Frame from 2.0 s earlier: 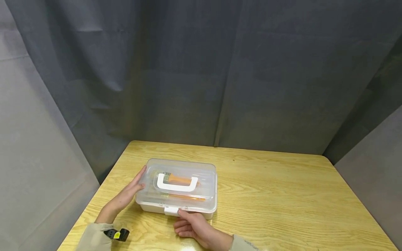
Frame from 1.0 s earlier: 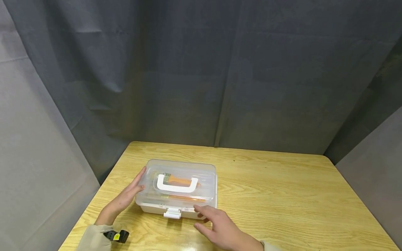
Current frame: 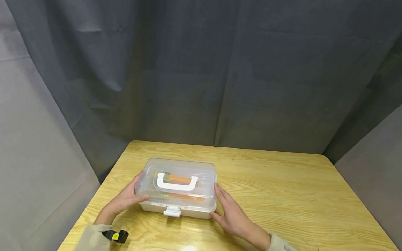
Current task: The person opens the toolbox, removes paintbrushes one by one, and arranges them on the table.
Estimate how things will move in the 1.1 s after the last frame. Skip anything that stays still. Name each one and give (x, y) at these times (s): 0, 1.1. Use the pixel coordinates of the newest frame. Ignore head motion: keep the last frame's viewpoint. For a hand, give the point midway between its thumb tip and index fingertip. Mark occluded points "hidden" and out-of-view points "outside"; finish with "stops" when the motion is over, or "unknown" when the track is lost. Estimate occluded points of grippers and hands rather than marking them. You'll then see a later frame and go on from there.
right hand: (217, 195) (217, 187)

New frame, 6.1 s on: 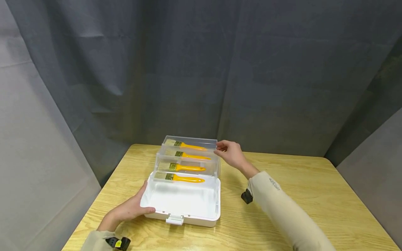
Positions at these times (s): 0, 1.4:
right hand: (220, 148) (206, 158)

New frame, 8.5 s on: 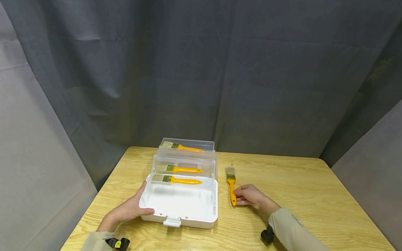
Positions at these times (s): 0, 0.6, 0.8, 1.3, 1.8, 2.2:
right hand: (238, 190) (238, 193) (239, 194) (241, 187) (236, 166) (225, 154)

